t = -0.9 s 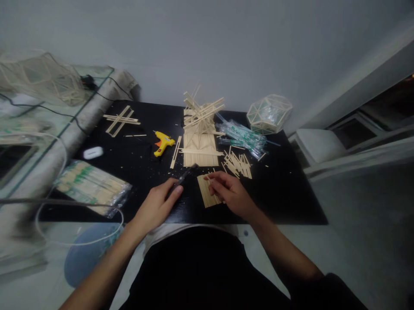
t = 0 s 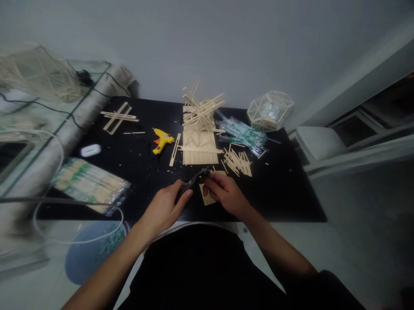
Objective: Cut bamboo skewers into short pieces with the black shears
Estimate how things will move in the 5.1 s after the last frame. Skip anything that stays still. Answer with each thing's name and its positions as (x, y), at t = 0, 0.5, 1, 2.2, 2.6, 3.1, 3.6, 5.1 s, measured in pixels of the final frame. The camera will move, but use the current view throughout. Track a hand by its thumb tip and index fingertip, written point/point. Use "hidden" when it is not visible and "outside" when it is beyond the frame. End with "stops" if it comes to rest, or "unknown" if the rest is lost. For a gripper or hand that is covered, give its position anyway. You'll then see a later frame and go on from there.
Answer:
black shears: (192, 182) (190, 182) (190, 184) (190, 185) (188, 186) (185, 189) (187, 185) (189, 188)
long bamboo skewer: (212, 178) (210, 178) (209, 178) (205, 179) (203, 180) (204, 182) (205, 180) hidden
left hand: (192, 193)/(188, 196) (192, 192)/(184, 198) (191, 192)/(184, 198) (188, 191)/(180, 200) (188, 189)/(178, 203) (187, 189)/(176, 206) (187, 191)/(178, 194) (190, 194)/(179, 193)
right hand: (204, 179)/(202, 185) (201, 180)/(200, 185) (202, 182)/(202, 192) (200, 184)/(204, 197) (199, 183)/(201, 195) (199, 183)/(197, 192) (201, 182)/(199, 192) (200, 187)/(200, 193)

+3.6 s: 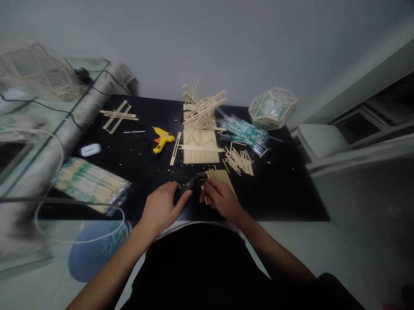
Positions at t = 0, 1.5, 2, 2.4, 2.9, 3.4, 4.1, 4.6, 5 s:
black shears: (188, 184) (190, 187) (184, 178) (166, 173) (134, 165) (158, 158) (174, 159) (179, 171) (160, 169)
long bamboo skewer: (206, 179) hidden (210, 180) (202, 183) (176, 187) (176, 178) (183, 175) (184, 176) (181, 172)
left hand: (188, 190)/(179, 194) (191, 194)/(180, 192) (183, 182)/(183, 203) (181, 185)/(182, 190) (161, 173)/(155, 177) (170, 167)/(163, 168) (184, 169)/(180, 168) (183, 179)/(181, 172) (169, 179)/(169, 173)
right hand: (203, 181)/(200, 191) (201, 187)/(202, 192) (203, 186)/(200, 180) (226, 168)/(231, 172) (213, 184)/(210, 183) (201, 178)/(196, 179) (183, 182)/(182, 184) stops

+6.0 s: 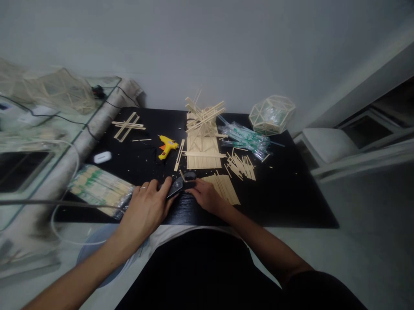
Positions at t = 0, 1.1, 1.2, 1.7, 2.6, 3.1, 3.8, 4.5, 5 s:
black shears: (178, 185) (164, 183) (163, 183) (174, 186) (179, 170) (170, 168) (170, 170) (171, 171) (130, 184)
long bamboo skewer: (182, 177) (175, 181) (173, 181) (179, 178) (206, 184) (224, 188) hidden hidden hidden
short bamboo stick: hidden (189, 187) (188, 188) (187, 194) (187, 190) (187, 190) (183, 183) (213, 180) hidden
left hand: (170, 194)/(168, 179) (163, 189)/(158, 188) (163, 189)/(158, 188) (176, 190)/(173, 200) (176, 176)/(176, 193) (175, 175)/(173, 187) (176, 177)/(174, 187) (176, 178)/(174, 188) (143, 182)/(148, 195)
right hand: (186, 189)/(182, 189) (192, 186)/(187, 181) (190, 186)/(185, 185) (187, 187)/(185, 193) (201, 187)/(202, 186) (224, 179)/(222, 176) (188, 192)/(185, 189) (213, 187)/(213, 185) (156, 182)/(148, 177)

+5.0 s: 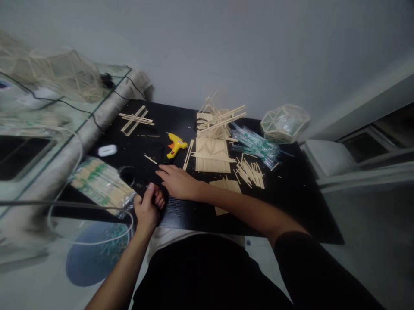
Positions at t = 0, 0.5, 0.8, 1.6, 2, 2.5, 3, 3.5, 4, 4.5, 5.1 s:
short bamboo skewer tip: (151, 159) (149, 164) (158, 174) (174, 191) (182, 190) (255, 171) hidden hidden hidden hidden hidden
left hand: (153, 181)/(155, 195) (155, 180)/(156, 194) (153, 179)/(155, 194) (154, 178)/(154, 191) (155, 177)/(154, 190) (157, 176)/(155, 189) (156, 176)/(155, 189) (158, 178)/(157, 185) (159, 178)/(157, 182) (161, 178)/(158, 181) (162, 180)/(157, 181)
right hand: (163, 181)/(155, 174) (157, 181)/(154, 169) (167, 193)/(163, 181) (179, 198)/(177, 199) (192, 192)/(187, 192) (258, 173)/(253, 170) (254, 173)/(251, 170) (260, 179)/(259, 174) stops

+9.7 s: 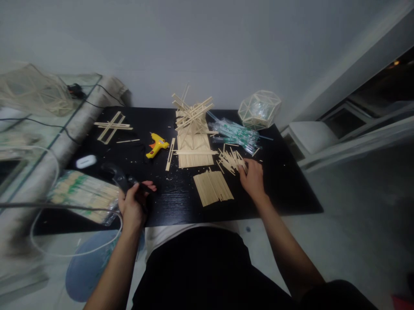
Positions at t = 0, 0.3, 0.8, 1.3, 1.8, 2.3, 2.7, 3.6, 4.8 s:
black shears: (122, 181) (122, 180) (122, 180) (126, 183) (125, 183) (124, 183) (124, 182) (132, 178) (144, 178)
left hand: (140, 183)/(141, 184) (141, 183)/(136, 185) (140, 181)/(138, 194) (144, 183)/(140, 185) (143, 183)/(144, 181) (143, 183)/(144, 181) (142, 182)/(144, 181) (150, 182)/(148, 186) (157, 184)/(157, 181)

